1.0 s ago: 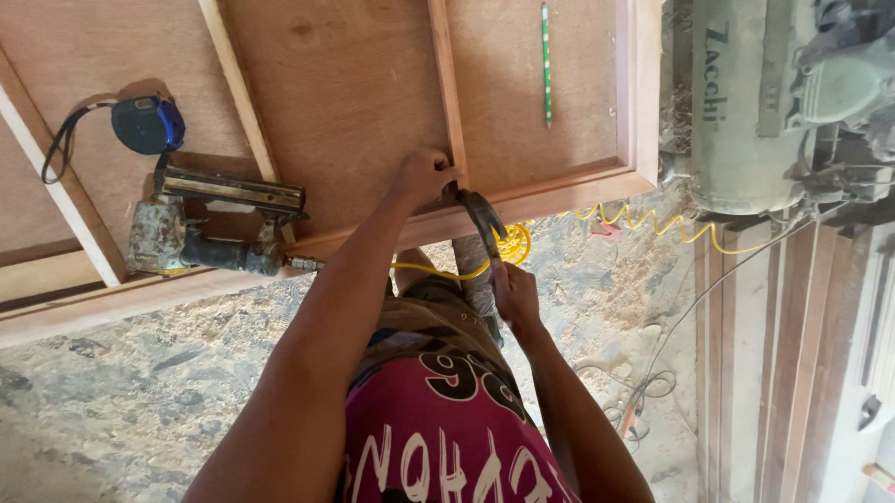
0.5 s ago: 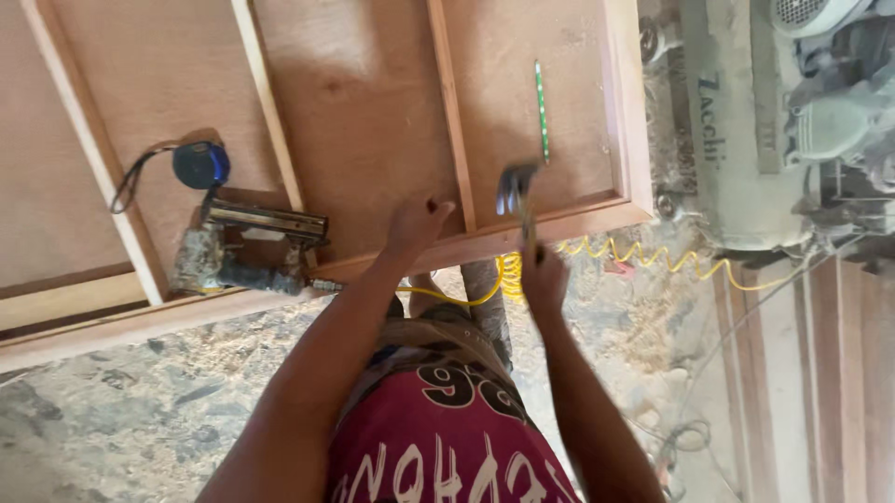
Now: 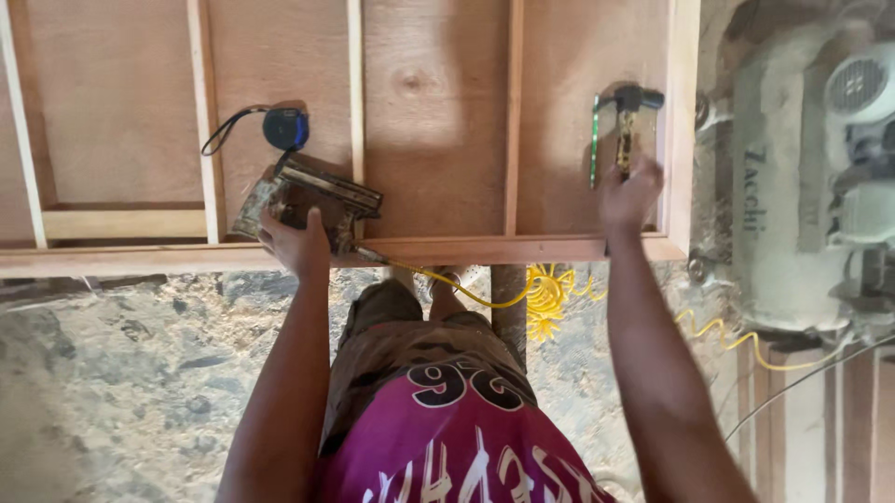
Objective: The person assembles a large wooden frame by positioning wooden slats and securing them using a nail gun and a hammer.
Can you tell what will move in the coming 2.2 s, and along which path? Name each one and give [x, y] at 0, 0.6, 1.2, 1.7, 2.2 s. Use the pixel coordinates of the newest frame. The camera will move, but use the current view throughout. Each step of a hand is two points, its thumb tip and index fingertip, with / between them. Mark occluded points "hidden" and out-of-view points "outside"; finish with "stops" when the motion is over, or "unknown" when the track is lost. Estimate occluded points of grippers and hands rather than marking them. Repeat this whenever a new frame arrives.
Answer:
claw hammer with black handle: [624, 154] [634, 125] stops
worn pneumatic nail gun: [308, 207] [335, 153] [386, 225] [707, 358] [521, 306]
yellow coiled air hose: [545, 296] [545, 296] [718, 379] [734, 464] [602, 396]
left hand: [315, 213]/[260, 206] [347, 167]/[301, 189] [391, 209]/[355, 196] [648, 333]/[644, 305] [529, 296]/[530, 286]
right hand: [614, 171]/[624, 165] [553, 331]/[570, 312] [579, 354]/[590, 324] [630, 303]/[625, 302] [549, 273]/[541, 275]

